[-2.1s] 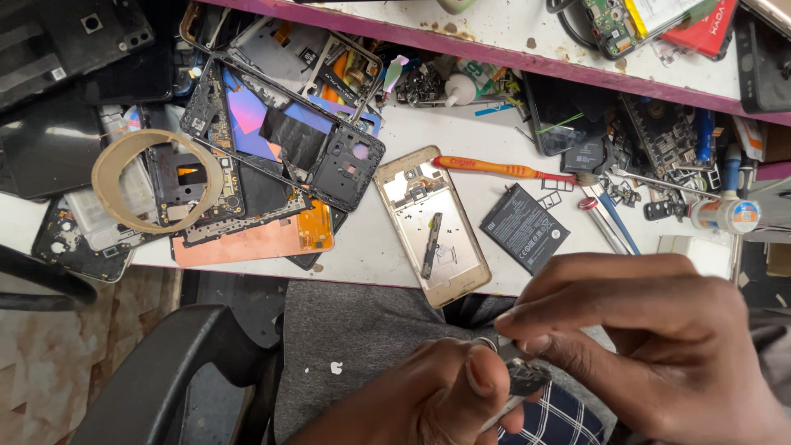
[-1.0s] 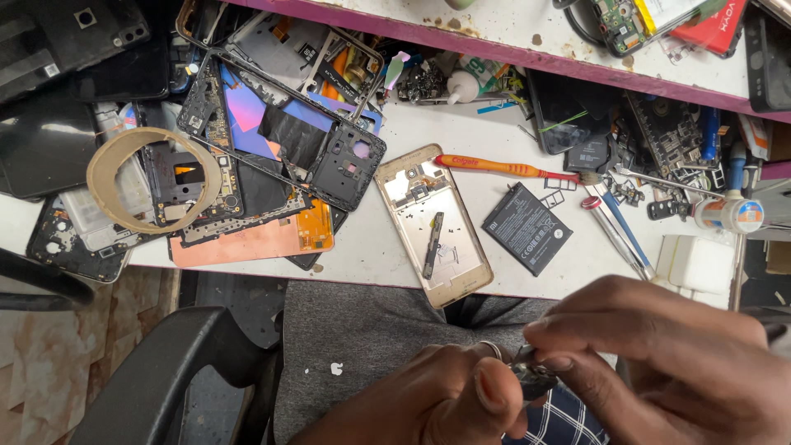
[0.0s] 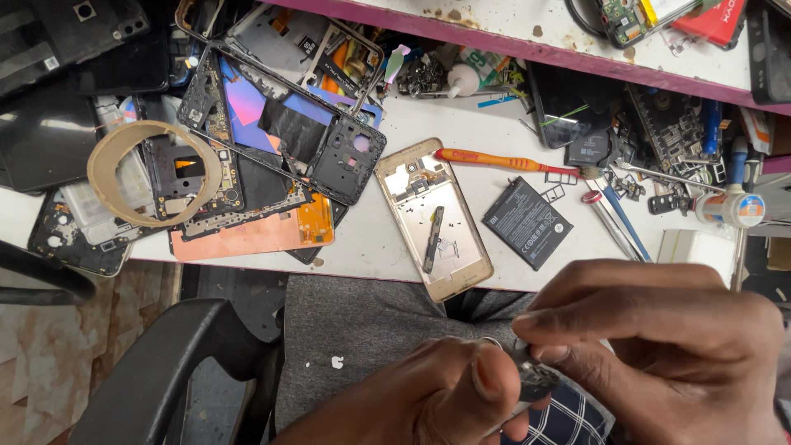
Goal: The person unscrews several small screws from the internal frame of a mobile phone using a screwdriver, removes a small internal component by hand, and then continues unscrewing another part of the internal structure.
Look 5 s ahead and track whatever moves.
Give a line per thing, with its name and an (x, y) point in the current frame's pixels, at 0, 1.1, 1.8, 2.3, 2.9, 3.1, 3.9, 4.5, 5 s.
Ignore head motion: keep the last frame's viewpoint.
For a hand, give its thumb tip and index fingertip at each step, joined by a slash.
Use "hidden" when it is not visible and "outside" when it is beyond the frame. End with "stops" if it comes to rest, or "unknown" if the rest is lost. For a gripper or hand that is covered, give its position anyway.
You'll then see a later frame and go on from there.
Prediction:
opened phone chassis: (519, 398) (468, 382) (465, 371) (462, 366) (446, 361) (449, 362) (379, 328) (408, 339) (449, 354)
small black speaker module: (535, 377) (508, 312) (496, 347) (487, 347) (588, 255) (612, 234) (497, 273) (513, 276) (513, 276)
small flat metal pry blade: (520, 346) hidden hidden hidden (585, 286) hidden hidden hidden (553, 254)
black flex ribbon cable: hidden (429, 389) (422, 397) (419, 397) (407, 371) (410, 372) (342, 320) (369, 343) (407, 369)
left hand: (471, 350)/(496, 435) (429, 239)/(495, 258) (434, 242)/(514, 313) (413, 239)/(508, 295) (381, 227)/(503, 285) (383, 225)/(514, 297) (279, 182)/(416, 222) (334, 200)/(461, 247) (393, 232)/(517, 281)
right hand: (535, 337)/(527, 328) (512, 344)/(530, 277) (512, 352)/(527, 333) (519, 362)/(521, 327) (589, 298)/(615, 278) (595, 262)/(594, 257) (489, 277)/(493, 270) (527, 249)/(507, 239) (570, 259)/(546, 248)

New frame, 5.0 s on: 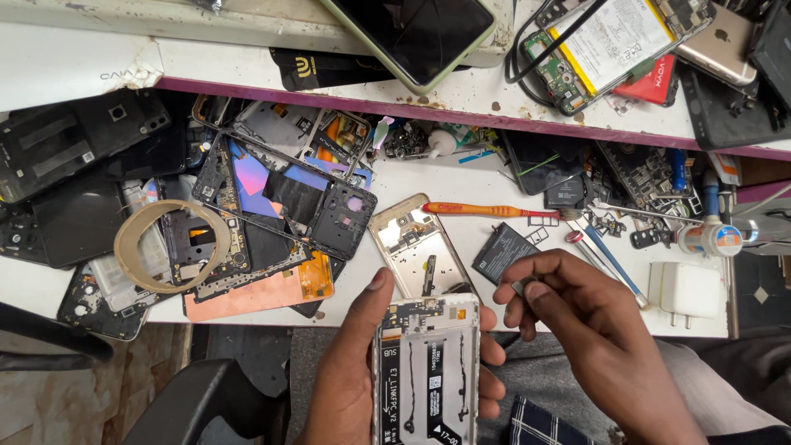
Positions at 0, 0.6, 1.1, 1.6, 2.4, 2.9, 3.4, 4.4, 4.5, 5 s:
opened phone chassis: (426, 378) (429, 378) (417, 375) (404, 347) (529, 316) (516, 337) (361, 297) (372, 307) (372, 308) (380, 305)
small black speaker module: (466, 308) (466, 308) (466, 308) (466, 308) (466, 308) (466, 308) (466, 308) (516, 291) (516, 290) (458, 324)
small flat metal pry blade: (522, 286) (486, 325) hidden hidden hidden hidden hidden hidden hidden hidden
black flex ribbon cable: (391, 393) (397, 391) (381, 383) (365, 364) (559, 350) (556, 369) (412, 300) (415, 307) (414, 307) (424, 308)
left hand: (375, 275)/(482, 311) (372, 270)/(468, 299) (347, 260)/(462, 299) (292, 265)/(418, 246) (352, 288)/(526, 310) (356, 289)/(536, 318) (225, 264)/(386, 228) (249, 268)/(397, 241) (249, 265)/(397, 238) (259, 269)/(408, 238)
right hand: (535, 289)/(515, 281) (485, 338)/(487, 311) (540, 299)/(532, 299) (476, 428)/(451, 386) (580, 225)/(550, 229) (513, 246)/(493, 252) (500, 255)/(492, 258) (530, 294)/(495, 286) (531, 292)/(493, 282) (476, 333)/(464, 309)

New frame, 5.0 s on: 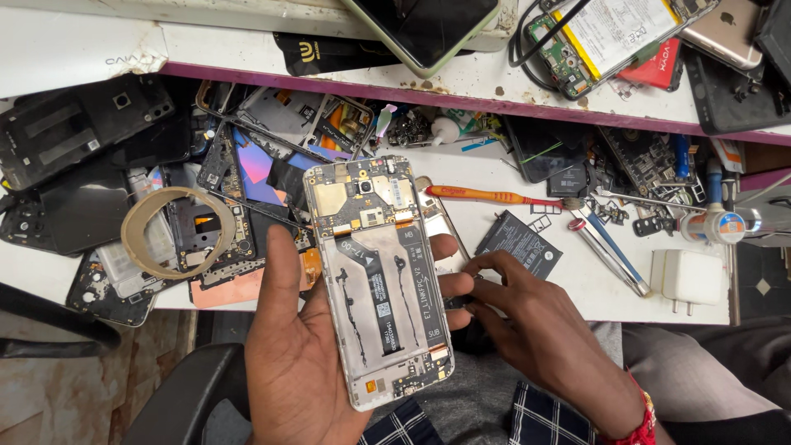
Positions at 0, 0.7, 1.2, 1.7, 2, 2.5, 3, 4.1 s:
opened phone chassis: (379, 282) (389, 283) (420, 264) (427, 273) (432, 278) (427, 280) (450, 323) (463, 318)
small black speaker module: (456, 300) (474, 293) stops
small flat metal pry blade: hidden (583, 243) (570, 260) (573, 268) stops
black flex ribbon cable: (423, 284) (430, 284) (461, 271) (468, 283) (471, 288) (466, 291) (485, 336) hidden
left hand: (261, 245)/(407, 217) (284, 237)/(413, 215) (342, 201)/(457, 206) (351, 205)/(467, 211) (360, 210)/(471, 216) (354, 213)/(464, 212) (385, 246)/(492, 261) (425, 259)/(462, 247)
right hand: (475, 316)/(464, 292) (593, 243)/(599, 224) (581, 253)/(587, 235) (670, 242)/(659, 230) (707, 287)/(693, 271) (654, 267)/(654, 259) (678, 251)/(678, 243) (469, 303)/(482, 273)

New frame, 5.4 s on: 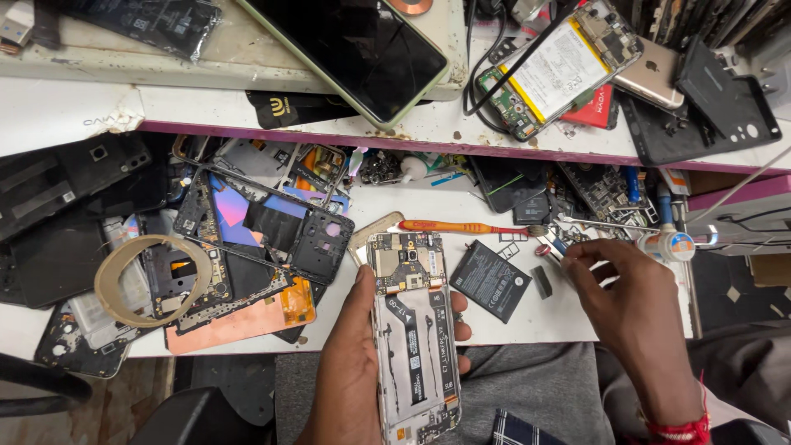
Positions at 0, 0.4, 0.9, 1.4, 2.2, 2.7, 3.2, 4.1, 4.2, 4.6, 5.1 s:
opened phone chassis: (414, 336) (415, 338) (405, 335) (407, 335) (411, 336) (412, 334) (429, 336) (451, 344) (451, 347) (449, 341) (448, 338)
orange and red screwdriver: (462, 227) (462, 227) (462, 227) (462, 227) (479, 238) (400, 274) stops
silver metal tweezers: (555, 251) (555, 251) (555, 251) (553, 251) (563, 246) (605, 249) (504, 307) (511, 315) (511, 317) (508, 311) (505, 314)
metal tweezers with red end: (545, 252) (545, 252) (545, 252) (557, 278) (538, 274) stops
black flex ribbon cable: (444, 342) (446, 344) (437, 341) (438, 342) (440, 343) (442, 343) (459, 343) (477, 366) (475, 369) (474, 363) (471, 358)
left hand: (355, 277)/(432, 276) (358, 272)/(436, 276) (344, 268)/(427, 270) (347, 266)/(425, 268) (352, 266)/(424, 262) (352, 265)/(431, 274) (383, 269)/(469, 278) (444, 321)/(466, 295) (445, 320)/(467, 295) (445, 318)/(463, 286) (444, 317)/(460, 288)
right hand: (571, 262)/(575, 251) (577, 257)/(582, 246) (575, 269)/(577, 257) (560, 270)/(568, 260) (572, 267)/(579, 261) (623, 254)/(607, 250) (523, 322)/(517, 297) (496, 322)/(496, 294) (497, 324)/(494, 295) (495, 322)/(500, 295) (491, 322)/(495, 297)

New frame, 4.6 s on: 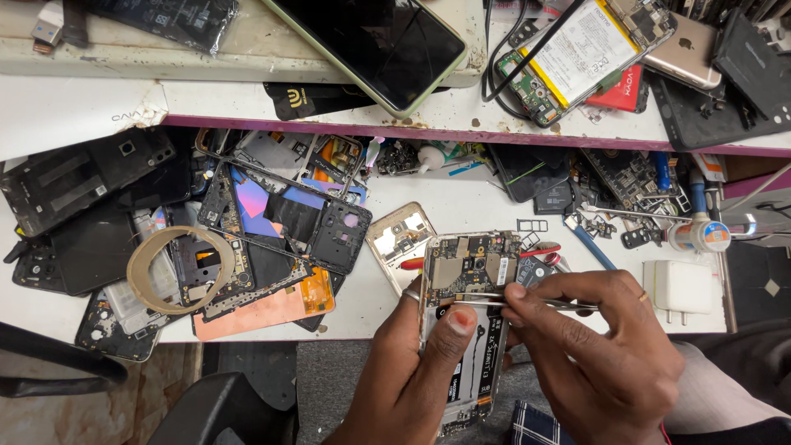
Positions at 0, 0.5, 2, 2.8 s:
opened phone chassis: (465, 331) (463, 328) (455, 336) (420, 308)
silver metal tweezers: (525, 302) (522, 305) (526, 328) (581, 431)
black flex ribbon cable: (489, 354) (487, 349) (467, 356) (480, 385)
left hand: (461, 307)/(479, 276) (460, 306)/(476, 278) (418, 286)/(480, 289) (377, 267)/(439, 246)
right hand: (512, 313)/(518, 286) (507, 313)/(513, 287) (486, 352)/(492, 338) (517, 433)/(540, 417)

